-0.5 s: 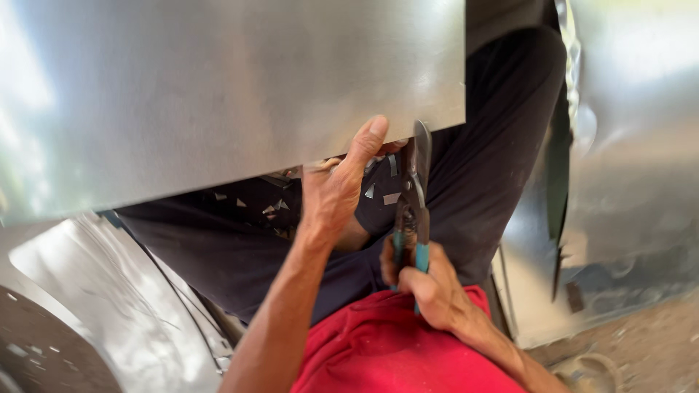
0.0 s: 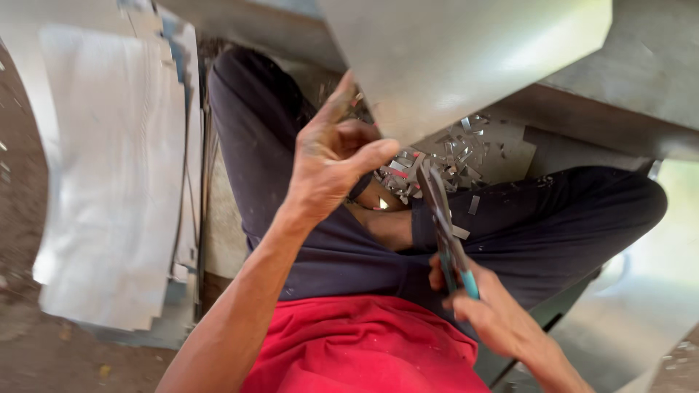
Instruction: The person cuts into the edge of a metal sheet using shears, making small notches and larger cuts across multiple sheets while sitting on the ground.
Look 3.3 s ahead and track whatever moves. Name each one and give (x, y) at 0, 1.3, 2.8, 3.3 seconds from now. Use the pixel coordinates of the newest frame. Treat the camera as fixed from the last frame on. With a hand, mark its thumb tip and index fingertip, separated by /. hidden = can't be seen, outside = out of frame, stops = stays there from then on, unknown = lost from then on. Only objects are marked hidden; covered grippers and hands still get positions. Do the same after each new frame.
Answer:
large shiny metal sheet: (464, 55) (447, 47) (448, 26) (440, 29)
metal shears with teal handles: (446, 231) (419, 193) (472, 220) (438, 252)
left hand: (385, 151)/(354, 84) (374, 158)/(361, 86) (512, 163)/(503, 155) (498, 148)/(489, 138)
right hand: (456, 305)/(434, 269) (435, 252)/(430, 243) (431, 270)/(425, 243) (419, 308)/(404, 265)

